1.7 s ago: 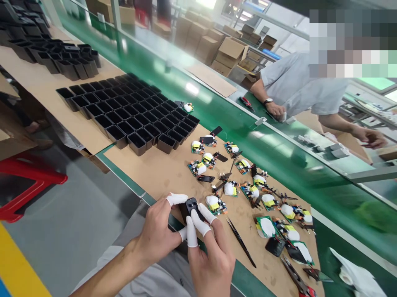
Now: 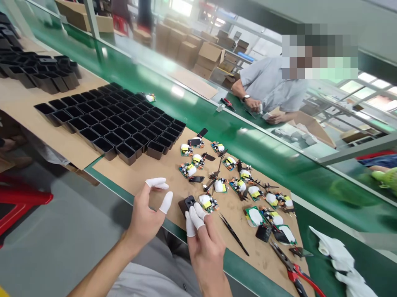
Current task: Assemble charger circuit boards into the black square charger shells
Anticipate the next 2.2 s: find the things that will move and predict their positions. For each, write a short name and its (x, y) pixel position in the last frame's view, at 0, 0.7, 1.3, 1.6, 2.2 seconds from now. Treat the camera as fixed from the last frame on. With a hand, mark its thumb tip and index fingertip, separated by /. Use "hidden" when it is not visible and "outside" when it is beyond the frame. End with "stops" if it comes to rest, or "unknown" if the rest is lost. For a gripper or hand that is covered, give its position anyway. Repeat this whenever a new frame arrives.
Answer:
left hand: (167, 191)/(164, 182) (178, 208)/(183, 197) (175, 210)/(183, 198) (171, 209)/(185, 203) (169, 211)/(183, 203)
right hand: (192, 220)/(185, 209) (191, 216)/(187, 205) (188, 213)/(186, 208) (187, 222)/(182, 213) (185, 222)/(184, 209)

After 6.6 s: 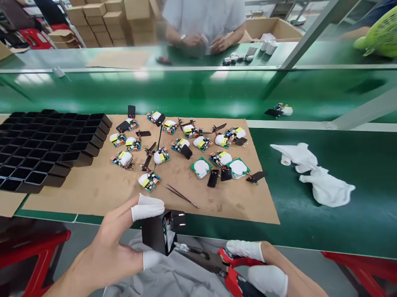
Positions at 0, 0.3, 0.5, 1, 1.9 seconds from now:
black charger shell: (158, 232) (154, 240) (150, 243) (133, 230) (75, 211)
circuit board with black plug cap: (170, 232) (167, 239) (163, 242) (149, 227) (220, 198)
red-handled pliers: hidden hidden hidden (175, 249) (265, 229)
left hand: (148, 237)/(156, 212) (145, 239)/(159, 218) (142, 243)/(157, 223) (117, 234)/(136, 222) (86, 209)/(81, 217)

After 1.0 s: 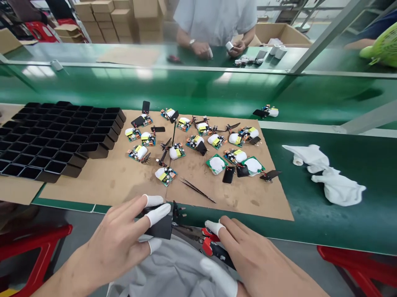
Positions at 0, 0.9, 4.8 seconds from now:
black charger shell: (159, 222) (102, 201) (167, 162)
circuit board with black plug cap: (175, 219) (238, 195) (201, 163)
circuit board with black plug cap: (270, 111) (270, 111) (181, 163)
red-handled pliers: (206, 240) (289, 224) (280, 172)
left hand: (142, 225)/(161, 214) (112, 199)/(108, 206) (181, 166)/(188, 139)
right hand: (214, 256)/(209, 230) (288, 233)/(274, 222) (177, 173)/(180, 139)

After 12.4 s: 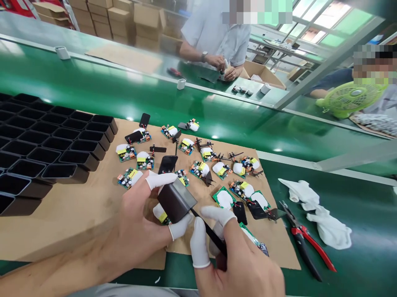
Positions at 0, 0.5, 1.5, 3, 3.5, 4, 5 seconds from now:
black charger shell: (176, 200) (175, 199) (172, 188) (96, 221) (119, 229) (126, 228) (124, 232)
circuit board with black plug cap: (168, 166) (169, 168) (162, 155) (94, 193) (120, 228) (127, 226) (127, 229)
black tweezers: (212, 234) (200, 233) (232, 250) (206, 216) stops
left hand: (184, 210)/(177, 182) (177, 206)/(177, 180) (181, 201)/(170, 171) (93, 231)/(93, 213) (121, 238)/(103, 216) (140, 237)/(127, 214) (121, 243)/(104, 252)
right hand: (201, 221)/(198, 210) (190, 225)/(197, 252) (221, 237)/(207, 221) unknown

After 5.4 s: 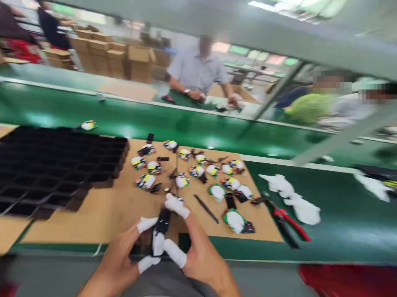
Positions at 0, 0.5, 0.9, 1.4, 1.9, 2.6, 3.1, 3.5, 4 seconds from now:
black charger shell: (159, 243) (152, 243) (146, 226) (147, 224) (145, 224) (147, 239) (146, 227) (147, 224) (147, 215)
circuit board with black plug cap: (159, 242) (152, 244) (149, 224) (149, 223) (148, 222) (146, 240) (150, 222) (150, 218) (149, 209)
left hand: (148, 251)/(151, 227) (154, 256)/(150, 223) (146, 229)/(139, 214) (144, 229)/(139, 218) (147, 228)/(140, 217) (154, 250)/(144, 220) (150, 232)/(144, 215) (150, 229)/(144, 219) (142, 226)/(142, 219)
right hand: (164, 241)/(167, 206) (160, 223)/(152, 218) (152, 236)/(148, 215) (150, 233)/(146, 217) (155, 237)/(150, 222) (152, 228)/(147, 223) (154, 236)/(149, 226) (154, 233)/(142, 225) (157, 228)/(148, 232)

